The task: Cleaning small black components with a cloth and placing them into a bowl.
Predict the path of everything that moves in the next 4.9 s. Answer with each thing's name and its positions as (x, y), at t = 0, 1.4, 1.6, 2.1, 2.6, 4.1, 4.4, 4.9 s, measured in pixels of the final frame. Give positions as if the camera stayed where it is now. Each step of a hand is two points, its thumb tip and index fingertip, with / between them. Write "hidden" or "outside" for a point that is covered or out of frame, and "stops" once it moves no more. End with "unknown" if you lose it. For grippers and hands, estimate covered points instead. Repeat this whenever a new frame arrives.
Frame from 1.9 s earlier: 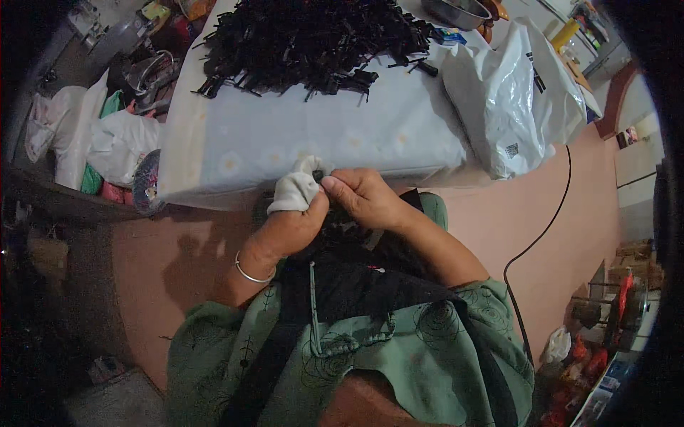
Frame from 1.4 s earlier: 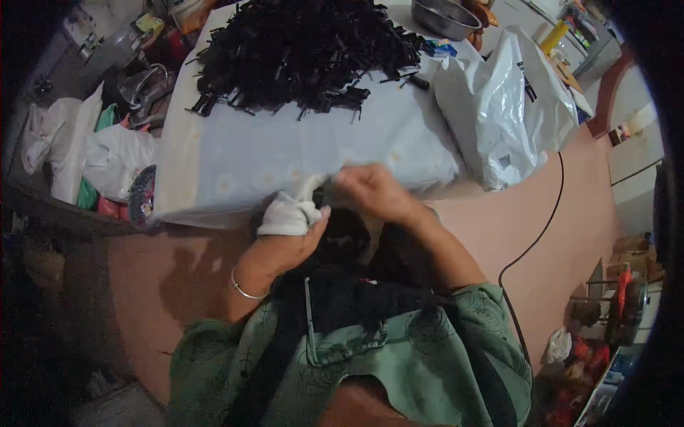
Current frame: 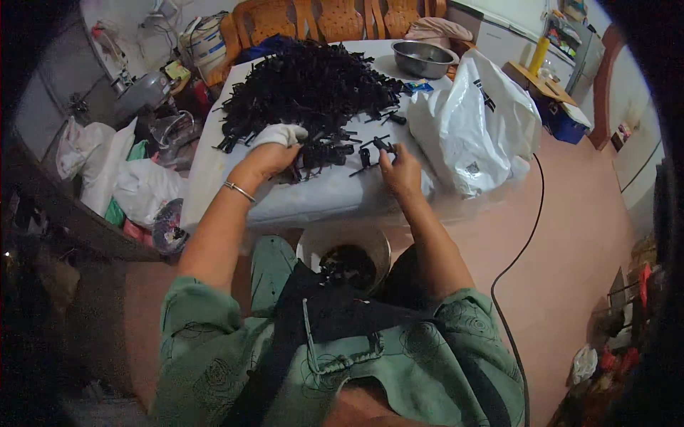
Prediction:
white cloth: (278, 136) (299, 226) (296, 229) (298, 232) (300, 230) (306, 211) (305, 206) (304, 222)
small black plastic component: (383, 145) (327, 213) (327, 218) (324, 223) (322, 220) hidden hidden hidden
small black plastic component: (364, 159) (364, 159) (364, 159) (364, 159) (364, 159) (367, 166) (339, 192) (322, 209)
bunch of black plastic components: (318, 155) (300, 157) stops
left hand: (300, 146)/(307, 134) (323, 223)/(324, 214) (324, 230)/(324, 214) (327, 230)/(320, 212) (320, 226)/(323, 212) (332, 206)/(331, 189) (334, 203)/(330, 187) (335, 230)/(338, 211)
right hand: (381, 152)/(391, 154) (322, 227)/(336, 223) (330, 220)/(339, 228) (329, 225)/(330, 238) (331, 225)/(336, 228) (383, 188)/(387, 185) (367, 215)/(370, 211) (336, 216)/(343, 207)

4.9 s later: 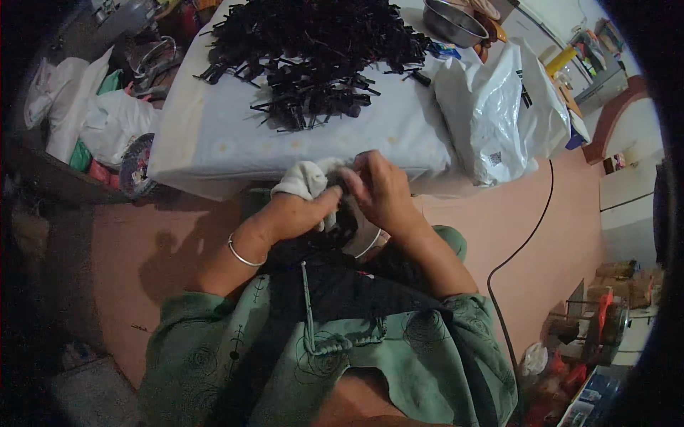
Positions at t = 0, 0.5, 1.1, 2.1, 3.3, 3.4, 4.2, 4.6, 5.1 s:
white cloth: (305, 181) (293, 180) (291, 190) (275, 189) (267, 204) (267, 204) (271, 213) (265, 212) (265, 209)
small black plastic component: (339, 176) (332, 176) (322, 180) (291, 179) (292, 206) (292, 206) (300, 225) (280, 220) (278, 214)
left hand: (342, 197)/(347, 174) (329, 185)/(329, 166) (320, 187)/(324, 167) (283, 176)/(296, 154) (299, 204)/(305, 176) (300, 204)/(306, 176) (304, 224)/(314, 190) (270, 210)/(295, 179) (264, 202)/(289, 174)
right hand: (345, 178)/(355, 169) (340, 179)/(345, 185) (327, 181)/(323, 198) (345, 199)/(342, 175) (322, 254)/(310, 212) (324, 253)/(313, 212) (336, 245)/(340, 195) (341, 254)/(342, 203) (309, 266)/(298, 216)

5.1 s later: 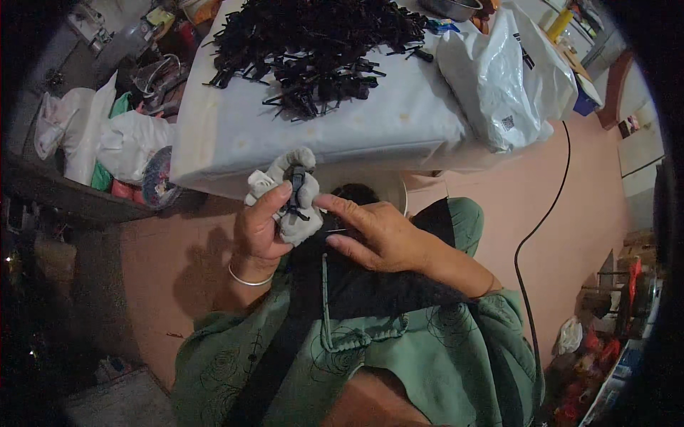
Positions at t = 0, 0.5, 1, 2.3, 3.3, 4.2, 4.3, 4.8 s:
white cloth: (286, 192) (287, 191) (289, 192) (307, 204) (288, 152) (304, 183) stops
small black plastic component: (297, 188) (300, 188) (313, 184) (330, 192) hidden hidden hidden hidden
small black plastic component: hidden hidden hidden hidden (314, 128) (334, 169) stops
left hand: (285, 184)/(306, 157) (288, 184)/(307, 155) (314, 187)/(320, 163) (328, 208)/(336, 187) (314, 142)/(312, 137) (335, 178)/(332, 153) stops
right hand: (335, 244)/(319, 195) (336, 240)/(319, 195) (341, 222)/(345, 203) (330, 201)/(336, 211) (348, 154)/(345, 143) (337, 168)/(340, 185) stops

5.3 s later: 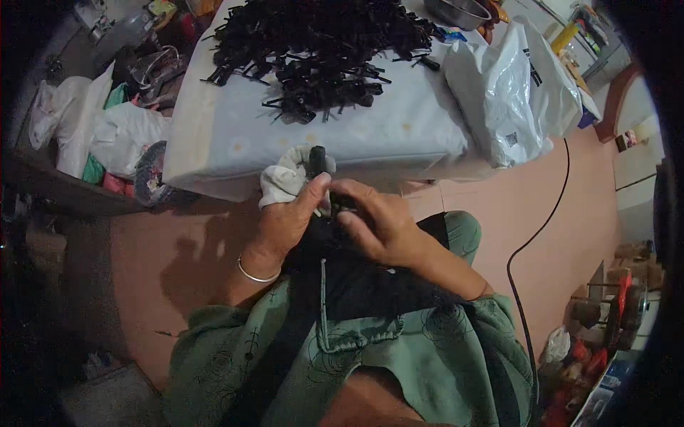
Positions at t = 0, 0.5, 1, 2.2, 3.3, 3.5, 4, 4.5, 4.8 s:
white cloth: (285, 179) (287, 181) (293, 197) (302, 202) (292, 208) (293, 211) (298, 212) (301, 199) (293, 195)
small black plastic component: (317, 163) (319, 168) (316, 183) (330, 197) (336, 188) (335, 189) (337, 194) (344, 191) (328, 186)
left hand: (322, 175)/(320, 157) (323, 181)/(322, 161) (297, 184)/(313, 162) (328, 206)/(340, 188) (335, 201)/(331, 175) (328, 201)/(332, 174) (333, 201)/(338, 180) (328, 199)/(334, 183) (322, 188)/(326, 179)
right hand: (347, 211)/(342, 186) (345, 224)/(334, 183) (355, 204)/(352, 160) (344, 199)/(353, 193) (345, 200)/(339, 178) (347, 194)/(339, 174) (347, 193)/(341, 179) (336, 206)/(339, 193) (335, 197)/(340, 206)

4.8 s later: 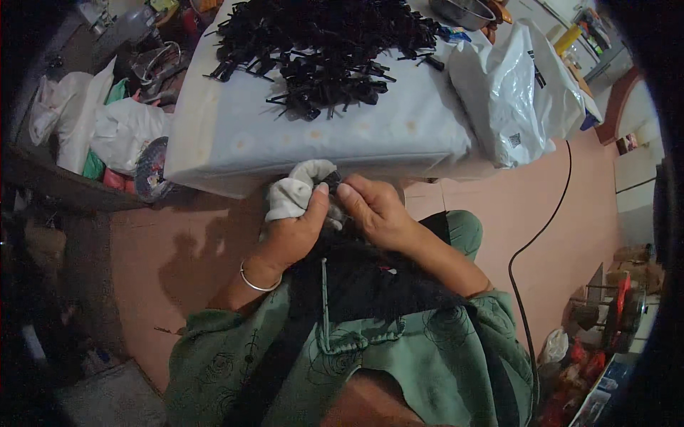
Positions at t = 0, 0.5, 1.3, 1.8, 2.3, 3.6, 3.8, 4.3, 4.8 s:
white cloth: (297, 192) (309, 197) (319, 182) (310, 159) (319, 183) (319, 197) (315, 192) (310, 177) (333, 194)
small black plastic component: hidden hidden (387, 97) (346, 161) (358, 178) (347, 182) (345, 180) (338, 164) (358, 188)
left hand: (326, 185)/(331, 176) (334, 191)/(336, 173) (344, 187)/(346, 166) (340, 154)/(343, 150) (353, 188)/(352, 162) (350, 193)/(349, 171) (344, 192)/(345, 172) (345, 173)/(345, 162) (355, 198)/(370, 180)
right hand: (340, 194)/(344, 204) (349, 184)/(350, 192) (383, 99)/(392, 99) (377, 161)/(373, 162) (358, 202)/(368, 189) (348, 181)/(351, 197) (353, 182)/(354, 198) (360, 180)/(358, 182) (361, 186)/(373, 183)

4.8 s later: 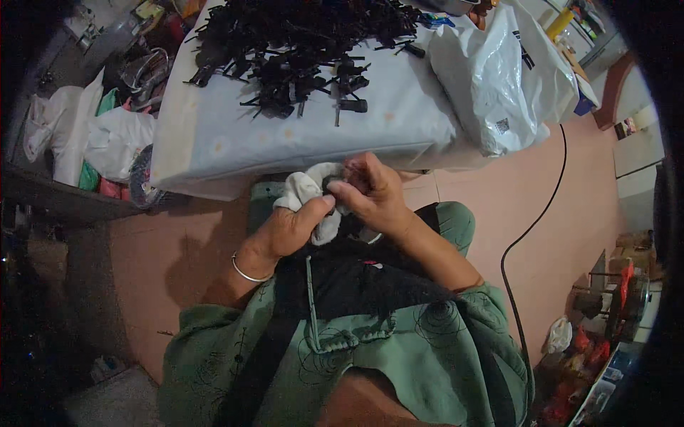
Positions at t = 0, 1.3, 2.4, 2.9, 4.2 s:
white cloth: (306, 193) (299, 176) (293, 176) (286, 172) (298, 179)
small black plastic component: (353, 105) (353, 106) (326, 165) (316, 159) (315, 166)
left hand: (329, 197)/(344, 177) (334, 179)/(331, 152) (331, 176)/(328, 159) (319, 169)/(317, 147) (323, 177)/(325, 168)
right hand: (334, 183)/(347, 180) (366, 111)/(374, 101) (332, 172)/(339, 178) (338, 168)/(333, 170) (324, 168)/(325, 186)

